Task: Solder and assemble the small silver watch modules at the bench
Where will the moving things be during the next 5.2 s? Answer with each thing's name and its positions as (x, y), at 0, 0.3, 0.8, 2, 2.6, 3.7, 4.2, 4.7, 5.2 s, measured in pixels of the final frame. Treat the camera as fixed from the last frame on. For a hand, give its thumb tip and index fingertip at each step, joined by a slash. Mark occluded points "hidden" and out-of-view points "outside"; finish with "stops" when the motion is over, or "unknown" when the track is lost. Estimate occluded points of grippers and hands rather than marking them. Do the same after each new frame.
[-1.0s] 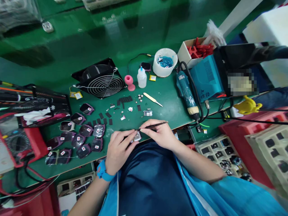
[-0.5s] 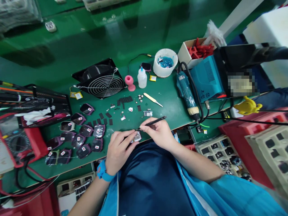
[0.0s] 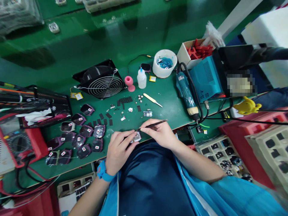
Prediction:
small silver watch module: (137, 137) (137, 136) (137, 137) (136, 137) (136, 137) (130, 137) (138, 153) (140, 156) (140, 158)
black tweezers: (153, 125) (153, 125) (154, 125) (153, 128) (152, 125) (159, 134) (161, 132) (160, 135) (160, 138)
left hand: (136, 141)/(137, 134) (136, 140)/(137, 134) (136, 140)/(137, 134) (137, 141)/(137, 132) (136, 141)/(137, 135) (137, 139)/(131, 132) (143, 147)/(141, 146) (143, 150)/(141, 149) (144, 153)/(140, 154)
right hand: (141, 129)/(141, 131) (141, 129)/(141, 131) (142, 129)/(141, 131) (141, 131)/(139, 134) (140, 129)/(140, 130) (148, 139)/(147, 139) (152, 139)/(152, 136) (152, 144)/(153, 141) (153, 146)/(154, 143)

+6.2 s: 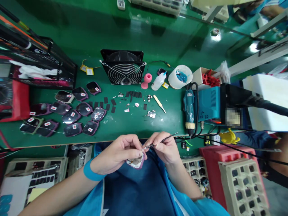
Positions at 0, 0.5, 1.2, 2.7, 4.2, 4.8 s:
small silver watch module: (136, 160) (136, 160) (136, 153) (136, 146) (136, 143) (130, 134)
black tweezers: (161, 140) (161, 141) (162, 144) (161, 142) (165, 139) (161, 133)
left hand: (146, 153)/(139, 154) (145, 153)/(139, 153) (143, 145)/(139, 148) (141, 141)/(136, 143) (141, 140)/(137, 136) (131, 136)/(126, 135)
right hand: (156, 146)/(155, 145) (157, 147)/(156, 144) (157, 148)/(157, 146) (154, 145)/(155, 142) (157, 141)/(158, 139) (149, 132)/(148, 131)

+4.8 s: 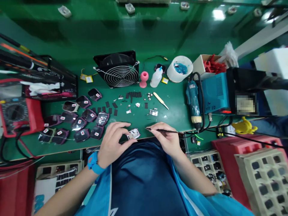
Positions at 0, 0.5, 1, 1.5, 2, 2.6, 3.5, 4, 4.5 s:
black tweezers: (164, 131) (156, 130) (153, 130) (152, 122) (152, 124) (152, 124) (154, 123) (157, 125) (157, 125)
left hand: (135, 137)/(130, 136) (134, 137)/(134, 133) stops
right hand: (152, 130)/(151, 130) (144, 132)/(143, 132) (142, 131)/(139, 131) (138, 125)/(141, 126) (140, 127)/(141, 126) (139, 127)/(140, 126) (140, 125)/(141, 126) (143, 126)/(143, 126) (144, 125)/(143, 127)

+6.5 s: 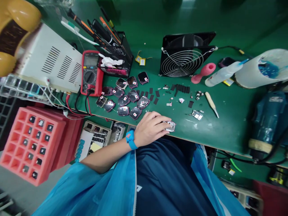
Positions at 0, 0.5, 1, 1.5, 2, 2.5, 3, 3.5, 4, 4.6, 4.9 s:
small silver watch module: (170, 127) (170, 126) (168, 124) (171, 123) (176, 123) stops
black tweezers: hidden hidden hidden (235, 139) (202, 137) (204, 132) (204, 131) (207, 131) (202, 129) (234, 127) (237, 125)
left hand: (169, 131)/(171, 126) (169, 131)/(171, 126) (165, 127)/(164, 129) (168, 126)/(167, 125) (168, 126)/(170, 128) (170, 127)/(175, 124) (171, 127)/(175, 125) (171, 127)/(175, 125) (170, 126)/(176, 124) (174, 125)/(177, 124) (173, 126)/(177, 123)

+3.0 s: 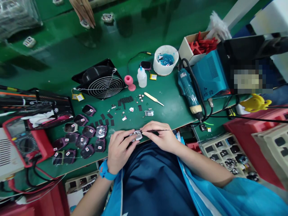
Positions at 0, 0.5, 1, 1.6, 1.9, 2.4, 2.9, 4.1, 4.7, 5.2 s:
small silver watch module: (137, 135) (137, 135) (137, 135) (136, 135) (136, 135) (131, 131) (135, 135) stops
black tweezers: (155, 130) (156, 129) (155, 128) (170, 114) (170, 112) (168, 113) (168, 112) (156, 102) (144, 101) (144, 101)
small silver circuit board: (149, 113) (149, 113) (149, 113) (149, 113) (149, 113) (145, 117) stops
left hand: (136, 140)/(138, 136) (136, 140)/(137, 136) (135, 140)/(137, 136) (134, 139)/(137, 136) (134, 140)/(136, 135) (130, 135)/(131, 130) (134, 139)/(135, 132) (134, 127)/(133, 118) stops
right hand: (143, 133)/(142, 135) (143, 132)/(142, 133) (142, 129)/(140, 132) (156, 115)/(154, 117) (156, 112)/(156, 112) (156, 115)/(156, 116) (157, 113)/(154, 113) (143, 104)/(144, 106) (134, 105)/(135, 107) (133, 105)/(134, 106)

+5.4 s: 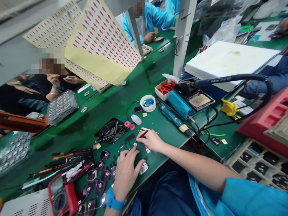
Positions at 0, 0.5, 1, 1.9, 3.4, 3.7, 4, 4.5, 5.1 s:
black tweezers: (143, 135) (142, 136) (143, 136) (144, 136) (152, 136) (163, 114) (157, 113) (160, 110) (160, 110)
tiny round white component: (135, 144) (135, 144) (135, 145) (135, 145) (137, 142) (151, 115) (147, 117) stops
left hand: (141, 159)/(139, 153) (143, 161)/(141, 155) (143, 161)/(141, 155) (143, 162)/(141, 156) (141, 169)/(139, 160) (140, 169)/(138, 160) stops
right hand: (137, 140)/(137, 143) (136, 140)/(137, 142) (137, 141)/(138, 142) (137, 141)/(138, 142) (143, 136)/(145, 138) (155, 115)/(155, 116) (151, 113)/(152, 116) (151, 112)/(154, 114) (152, 111)/(153, 114)

